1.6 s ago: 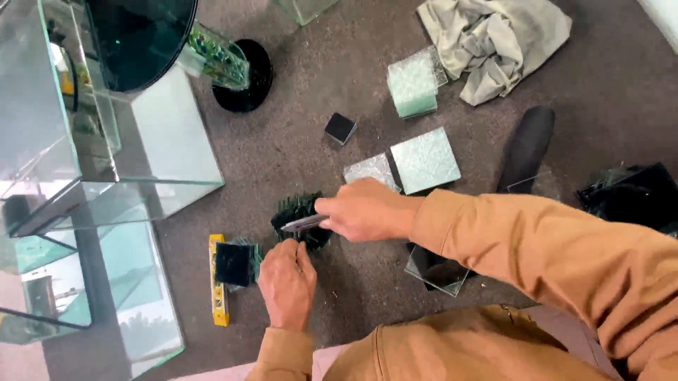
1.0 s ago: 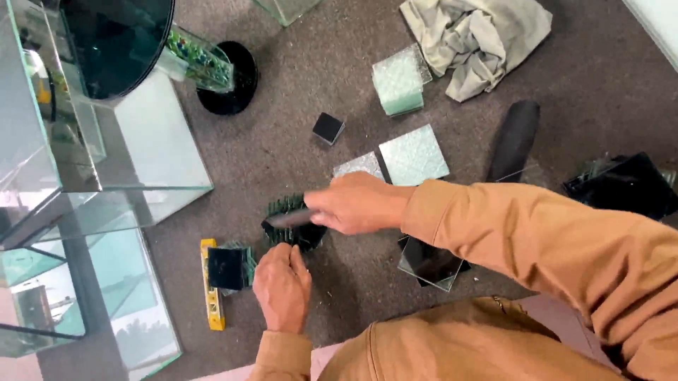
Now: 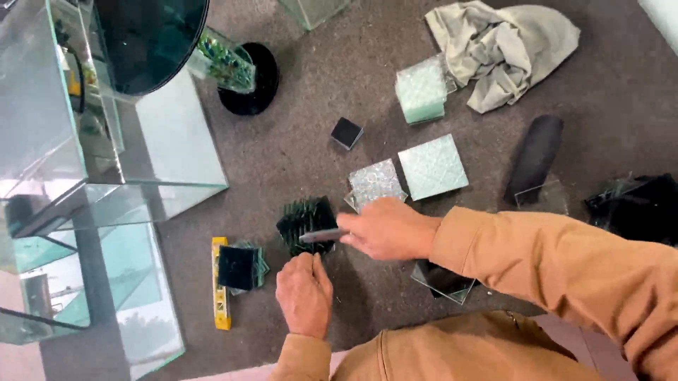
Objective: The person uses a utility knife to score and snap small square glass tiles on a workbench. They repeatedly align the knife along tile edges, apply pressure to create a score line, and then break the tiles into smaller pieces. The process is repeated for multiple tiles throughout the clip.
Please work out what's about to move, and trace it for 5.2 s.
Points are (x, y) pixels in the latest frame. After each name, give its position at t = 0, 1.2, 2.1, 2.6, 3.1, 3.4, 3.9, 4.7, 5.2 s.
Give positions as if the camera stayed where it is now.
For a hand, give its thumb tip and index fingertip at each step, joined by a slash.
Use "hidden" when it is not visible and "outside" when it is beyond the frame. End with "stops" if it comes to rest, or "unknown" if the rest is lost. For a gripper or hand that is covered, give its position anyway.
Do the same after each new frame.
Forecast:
silver utility knife: (328, 235) (330, 260) (331, 255) (331, 257) (344, 247) (343, 254) (351, 243) (345, 255) (400, 246)
left hand: (316, 255)/(315, 273) (326, 262)/(326, 270) (325, 260)/(326, 272) (329, 259)/(328, 273) (330, 259)/(331, 258) (329, 260)/(329, 274) (328, 260)/(329, 268) (328, 258)/(327, 273) (309, 259)/(308, 273)
right hand: (343, 231)/(351, 224) (367, 255)/(352, 252) (368, 252)/(354, 248) (365, 253)/(351, 251) (360, 246)/(351, 245) (366, 244)/(355, 246) (374, 241)/(359, 239) (366, 250)/(361, 247) (399, 263)/(418, 273)

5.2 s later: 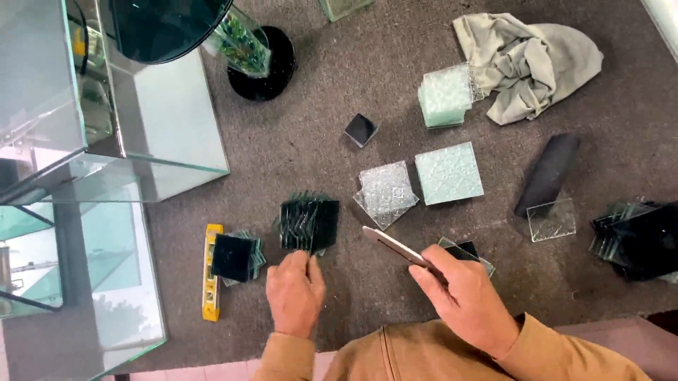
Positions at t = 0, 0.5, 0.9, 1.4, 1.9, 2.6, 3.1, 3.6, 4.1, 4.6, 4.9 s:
silver utility knife: (405, 252) (389, 262) (345, 274) (363, 276) stops
twisted stack of dark glass tiles: (308, 223) (318, 215) (320, 218) (324, 225) (324, 223) (326, 235) (314, 231) (315, 230) (303, 223) (309, 235) (305, 227)
left hand: (313, 258)/(311, 272) (304, 242)/(294, 253) (305, 244)/(292, 256) (309, 244)/(294, 254) (308, 245)/(295, 256) (324, 216)/(308, 214) (316, 259)/(304, 192) (322, 261)/(309, 221) (322, 252)/(302, 203) (323, 266)/(307, 204) (316, 258)/(307, 203)
right hand: (413, 270)/(432, 281) (393, 284)/(412, 298) (365, 303)/(367, 299) (314, 264)/(361, 218) (304, 257)/(357, 214) (310, 265)/(355, 220) (334, 208)/(343, 233) (329, 214)/(346, 214) (311, 237)/(325, 242) (311, 216)/(326, 222) (312, 259)/(325, 262)

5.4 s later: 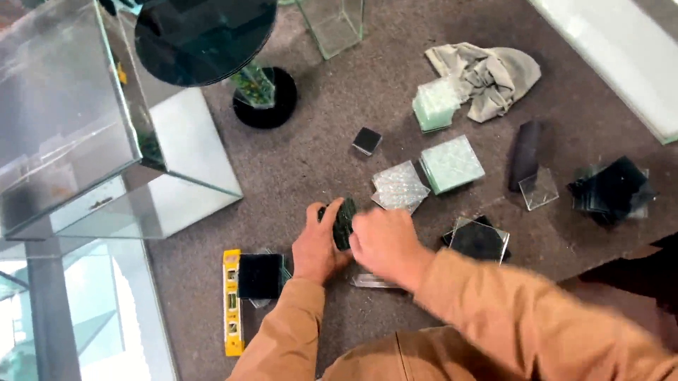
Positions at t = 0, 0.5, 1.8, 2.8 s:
left hand: (361, 252)/(342, 201) (363, 257)/(343, 200) (362, 252)/(338, 199) (362, 246)/(323, 191)
right hand: (357, 236)/(368, 238) (364, 215)/(380, 225) (362, 230)/(377, 238) (397, 263)/(399, 256)

